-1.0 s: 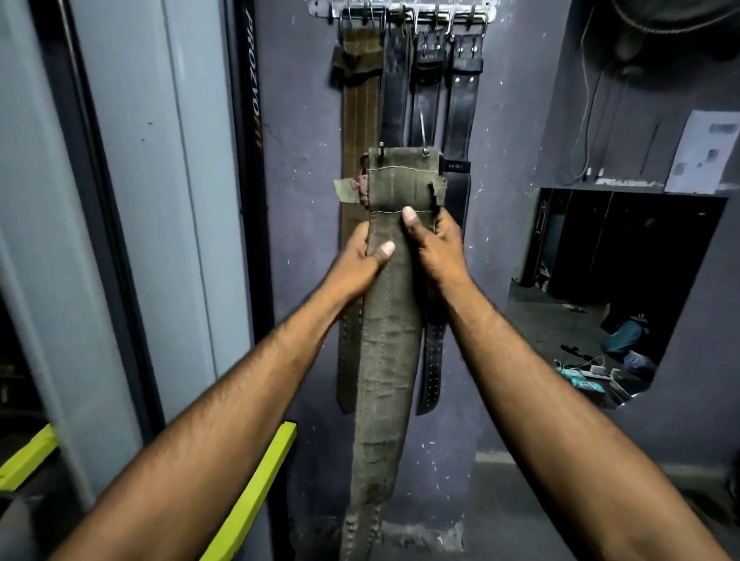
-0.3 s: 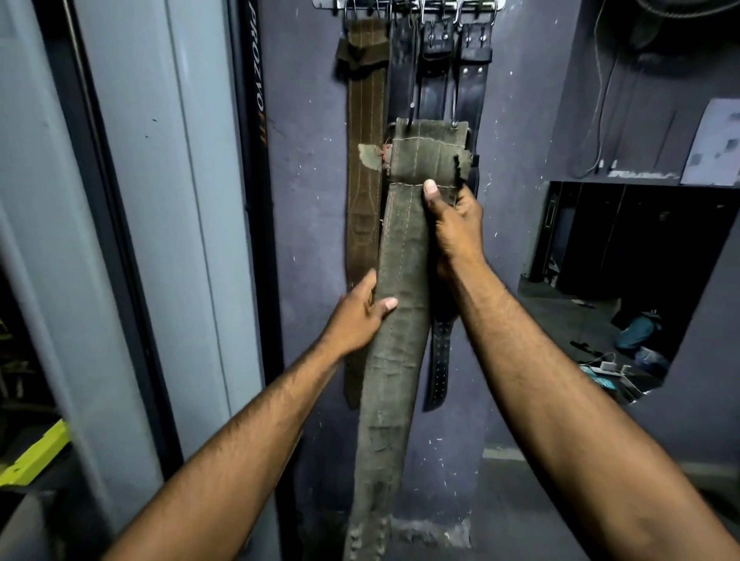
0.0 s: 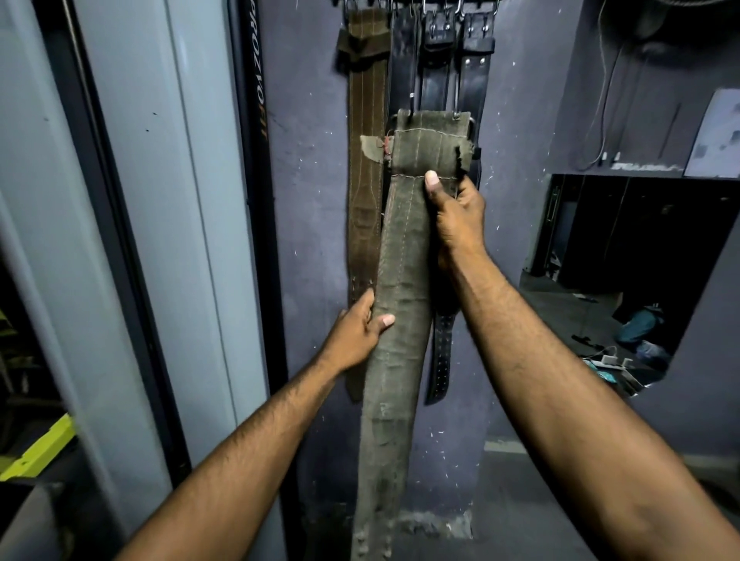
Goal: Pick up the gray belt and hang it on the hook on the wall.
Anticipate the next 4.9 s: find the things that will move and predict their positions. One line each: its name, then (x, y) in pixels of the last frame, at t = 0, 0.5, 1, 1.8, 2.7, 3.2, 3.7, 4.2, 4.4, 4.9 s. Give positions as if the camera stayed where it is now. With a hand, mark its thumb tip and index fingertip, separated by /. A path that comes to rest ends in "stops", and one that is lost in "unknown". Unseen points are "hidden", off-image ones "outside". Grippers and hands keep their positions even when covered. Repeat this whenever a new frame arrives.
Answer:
gray-green weightlifting belt: (400, 322) (396, 324) (394, 322) (412, 376) (383, 351) (342, 240) (332, 173) (329, 179) (326, 177) (336, 183)
left hand: (392, 311)/(389, 295) (384, 348)/(383, 332) (378, 384)/(374, 372) (383, 240)/(390, 237) (362, 243)/(357, 214) (330, 134)/(322, 108) (315, 16)/outside (319, 21)/(320, 8) (319, 15)/(321, 9) (325, 46)/(313, 26)
right hand: (423, 180)/(426, 172) (427, 182)/(432, 175) (426, 166)/(434, 160) (413, 252)/(410, 246) (395, 240)/(394, 224) (354, 131)/(365, 106) (338, 20)/outside (338, 22)/outside (338, 17)/outside (337, 41)/(344, 15)

